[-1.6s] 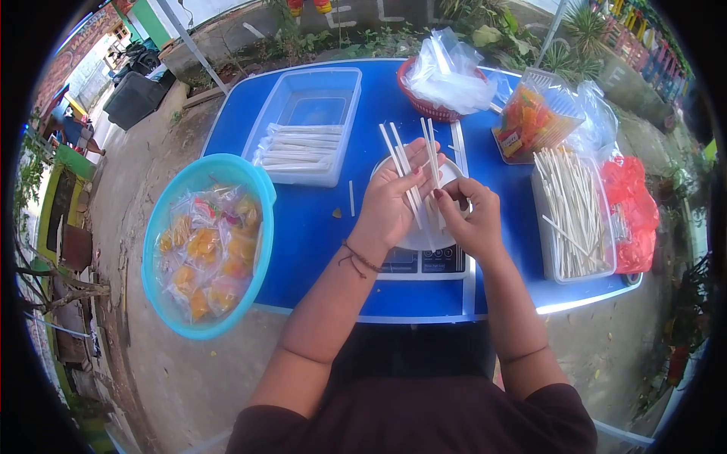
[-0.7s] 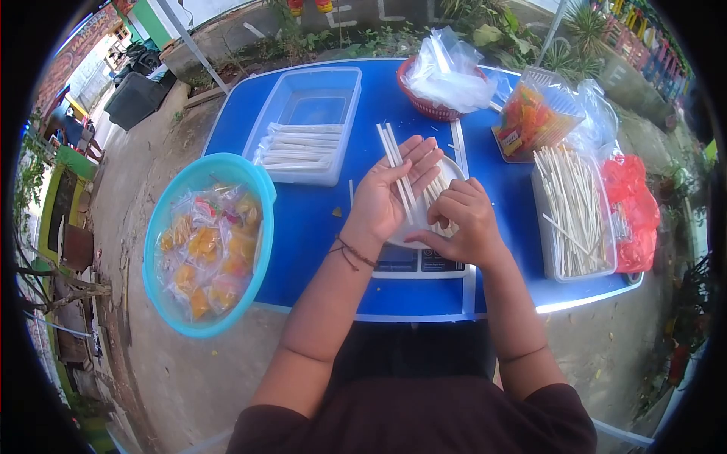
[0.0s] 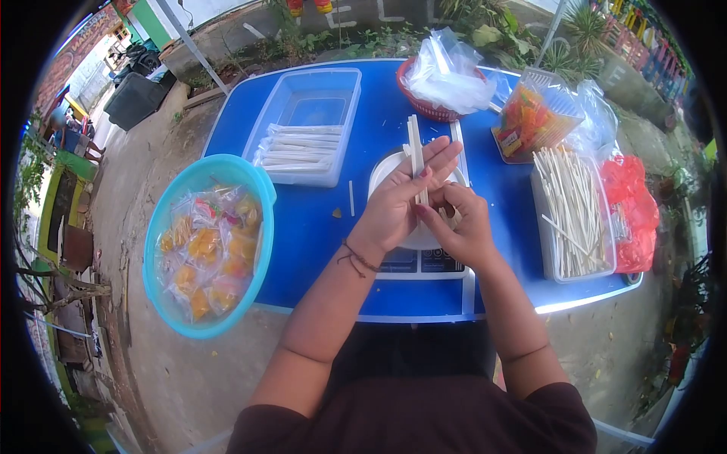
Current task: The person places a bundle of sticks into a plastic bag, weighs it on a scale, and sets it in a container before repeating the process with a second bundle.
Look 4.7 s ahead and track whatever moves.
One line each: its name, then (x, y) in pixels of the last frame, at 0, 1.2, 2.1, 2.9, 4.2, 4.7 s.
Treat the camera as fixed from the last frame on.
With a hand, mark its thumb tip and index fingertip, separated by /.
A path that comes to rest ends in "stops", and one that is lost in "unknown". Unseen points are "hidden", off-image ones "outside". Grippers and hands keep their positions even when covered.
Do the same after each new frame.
bundle of pale sticks: (418, 166) (433, 182) (440, 183) (439, 198) stops
small clear plastic bag: hidden hidden hidden (457, 92) (477, 117) (418, 219)
left hand: (428, 166)/(442, 139) (415, 163)/(414, 150) (432, 177)/(444, 156) (455, 129)/(462, 98) (465, 125)/(465, 100) (414, 184)/(406, 182)
right hand: (420, 210)/(429, 206) (444, 197)/(447, 184) (448, 187)/(447, 176) (471, 122)/(473, 96) (502, 135)/(505, 116) (443, 176)/(460, 144)

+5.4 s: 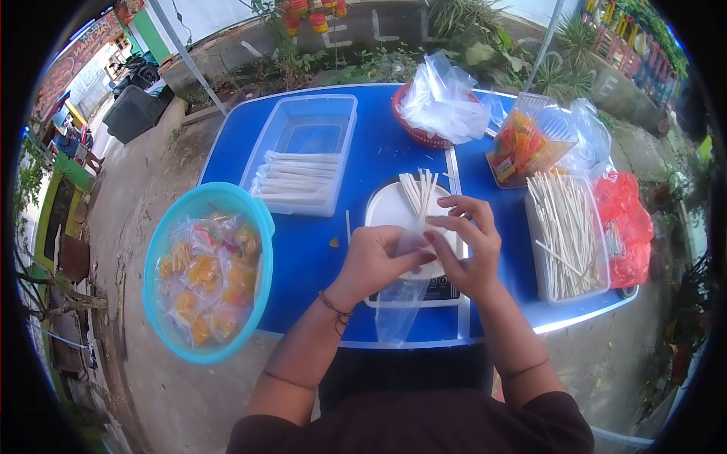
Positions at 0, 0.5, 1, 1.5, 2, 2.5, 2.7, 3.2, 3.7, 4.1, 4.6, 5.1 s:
bundle of pale sticks: (423, 204) (423, 204) (423, 204) (423, 209) (422, 210) (421, 210) (452, 190) (510, 202) (463, 196) (458, 205) (459, 214) (446, 226)
small clear plastic bag: (403, 286) (397, 278) (390, 285) (393, 252) (394, 251) (398, 250) (397, 259) (411, 280) (400, 269) (397, 275) stops
left hand: (427, 258)/(422, 248) (424, 253)/(411, 231) (422, 270)/(423, 244) (400, 219)/(398, 218) (401, 218)/(405, 216) (403, 222)/(413, 218) (414, 235)/(416, 229) (439, 276)/(435, 262) (423, 244)/(425, 236) (425, 248)/(427, 237) stops
right hand: (433, 236)/(433, 220) (435, 237)/(445, 232) (440, 255)/(441, 244) (420, 223)/(447, 222) (432, 218)/(438, 223) (430, 220)/(434, 221) (450, 205)/(452, 209) (505, 207)/(497, 207) (451, 212)/(450, 217) (450, 212)/(492, 161) (468, 203)/(504, 162) (461, 207)/(483, 167)

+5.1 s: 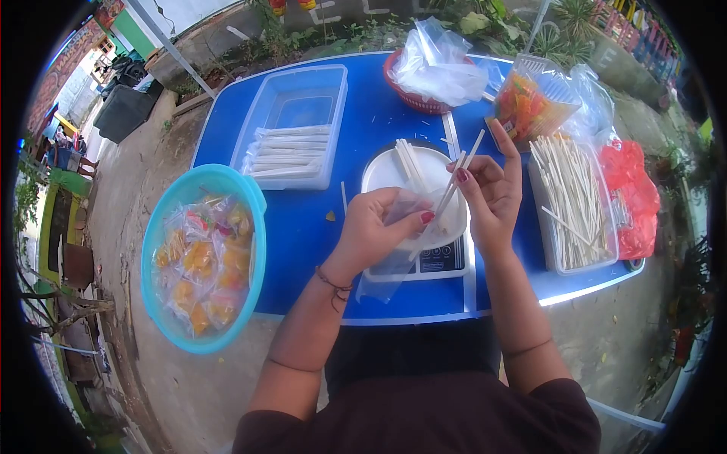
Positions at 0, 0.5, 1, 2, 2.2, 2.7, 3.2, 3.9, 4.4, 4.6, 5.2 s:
bundle of pale sticks: (448, 191) (426, 216) (410, 222) (411, 221) (416, 226) (422, 233) (420, 259) (429, 241) stops
small clear plastic bag: (395, 246) (397, 238) (389, 222) (394, 213) (397, 217) (405, 227) (413, 242) (413, 233) (412, 234) (411, 230) (409, 249)
left hand: (428, 219)/(425, 206) (421, 208)/(422, 196) (400, 192)/(397, 174) (403, 189)/(408, 186) (411, 198)/(417, 196) (419, 211)/(419, 206) (436, 235)/(433, 220) (432, 226)/(428, 211) (432, 225)/(431, 207) (431, 220)/(430, 200) (430, 218)/(434, 207)
right hand: (462, 170)/(484, 127) (452, 183)/(451, 161) (409, 226)/(421, 220) (437, 190)/(443, 194) (434, 192)/(439, 191) (439, 187)/(446, 183) (517, 159)/(510, 161) (478, 166)/(477, 169) (471, 168)/(469, 173) (470, 168)/(468, 172) (461, 175)/(453, 149)

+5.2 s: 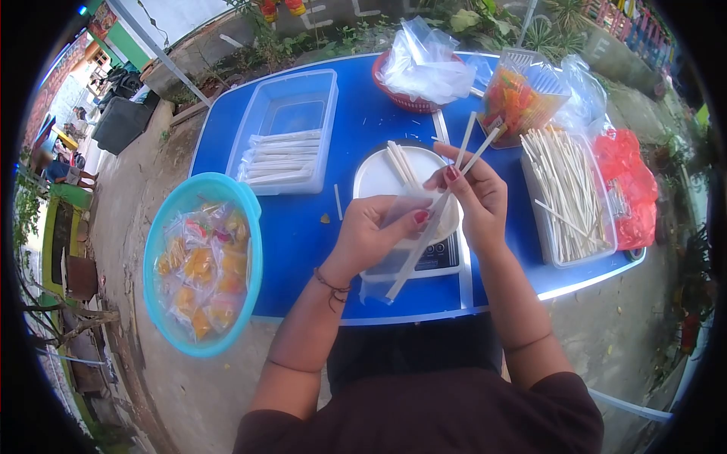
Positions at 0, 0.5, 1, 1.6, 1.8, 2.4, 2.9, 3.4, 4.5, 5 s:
bundle of pale sticks: (423, 242) (420, 235) (412, 232) (401, 221) (399, 223) (412, 240) (413, 252) (413, 260) (418, 241) (415, 231)
small clear plastic bag: (401, 247) (399, 243) (394, 233) (378, 214) (376, 214) (396, 234) (401, 243) (403, 249) (397, 244) (395, 239)
left hand: (419, 216)/(425, 205) (415, 206)/(422, 200) (402, 197)/(411, 188) (377, 183)/(388, 179) (372, 181)/(382, 178) (404, 205)/(412, 205) (422, 223)/(420, 211) (432, 241)/(425, 221) (413, 208)/(416, 201) (408, 199)/(411, 193)
right hand: (447, 172)/(439, 146) (452, 167)/(457, 128) (432, 184)/(432, 163) (423, 199)/(436, 202) (425, 194)/(434, 198) (426, 195)/(426, 187) (477, 157)/(473, 158) (490, 159)/(482, 162) (451, 165)/(465, 124) (439, 172)/(445, 137)

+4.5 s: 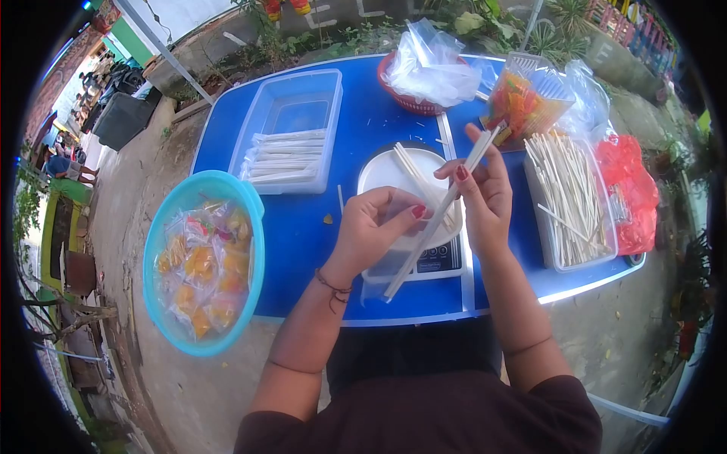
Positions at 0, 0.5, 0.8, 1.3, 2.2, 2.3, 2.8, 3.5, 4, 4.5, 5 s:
bundle of pale sticks: (423, 243) (419, 233) (411, 234) (408, 221) (404, 225) (405, 228) (421, 245) (422, 240) (417, 246) (412, 235) (405, 209)
small clear plastic bag: (401, 246) (399, 241) (394, 234) (387, 217) (387, 217) (389, 219) (402, 241) (403, 239) (397, 245) (396, 232) (384, 207)
left hand: (418, 210)/(421, 204) (413, 201)/(416, 195) (405, 195)/(406, 186) (393, 190)/(398, 190) (392, 188)/(408, 189) (396, 192)/(409, 193) (425, 224)/(419, 216) (427, 218)/(422, 208) (421, 216)/(421, 207) (410, 203)/(412, 193) (388, 187)/(394, 182)
right hand: (457, 168)/(471, 127) (445, 174)/(451, 140) (429, 188)/(427, 177) (433, 192)/(442, 185) (425, 193)/(430, 188) (424, 192)/(428, 187) (494, 163)/(492, 161) (466, 168)/(462, 169) (462, 169)/(472, 135) (438, 189)/(427, 178) (436, 187)/(436, 180)

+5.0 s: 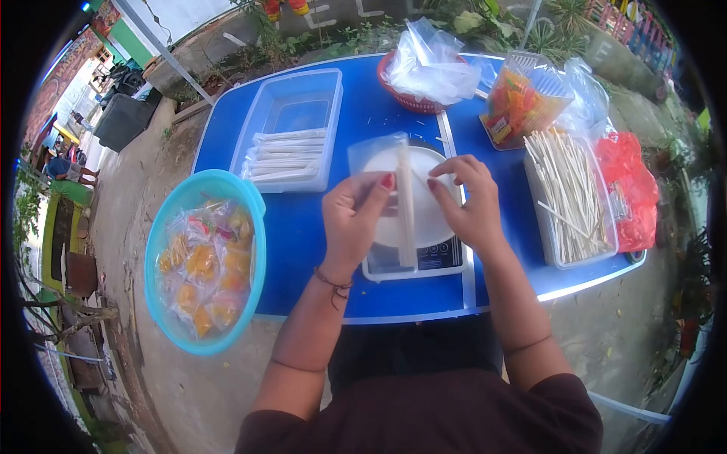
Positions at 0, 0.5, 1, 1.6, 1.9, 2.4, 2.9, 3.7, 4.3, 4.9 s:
bundle of pale sticks: (406, 207) (405, 208) (406, 208) (404, 208) (404, 208) (398, 204) (395, 202) (396, 203) (413, 229) (422, 236)
small clear plastic bag: (385, 204) (385, 205) (387, 206) (386, 206) (386, 205) (379, 202) (374, 200) (377, 200) (400, 224) (409, 228)
left hand: (389, 184)/(395, 179) (388, 180)/(395, 178) (390, 180)/(397, 179) (389, 181)/(395, 179) (389, 180)/(395, 178) (381, 179)/(388, 175) (376, 178)/(383, 172) (379, 178)/(384, 174) (419, 204)/(416, 195) (428, 222)/(425, 207)
right hand: (436, 184)/(437, 177) (432, 191)/(438, 188) (429, 194)/(434, 189) (430, 200)/(432, 198) (428, 200)/(428, 197) (434, 199)/(431, 193) (427, 202)/(427, 198) (428, 212)/(425, 201) (470, 160)/(472, 148) (471, 164)/(480, 140)

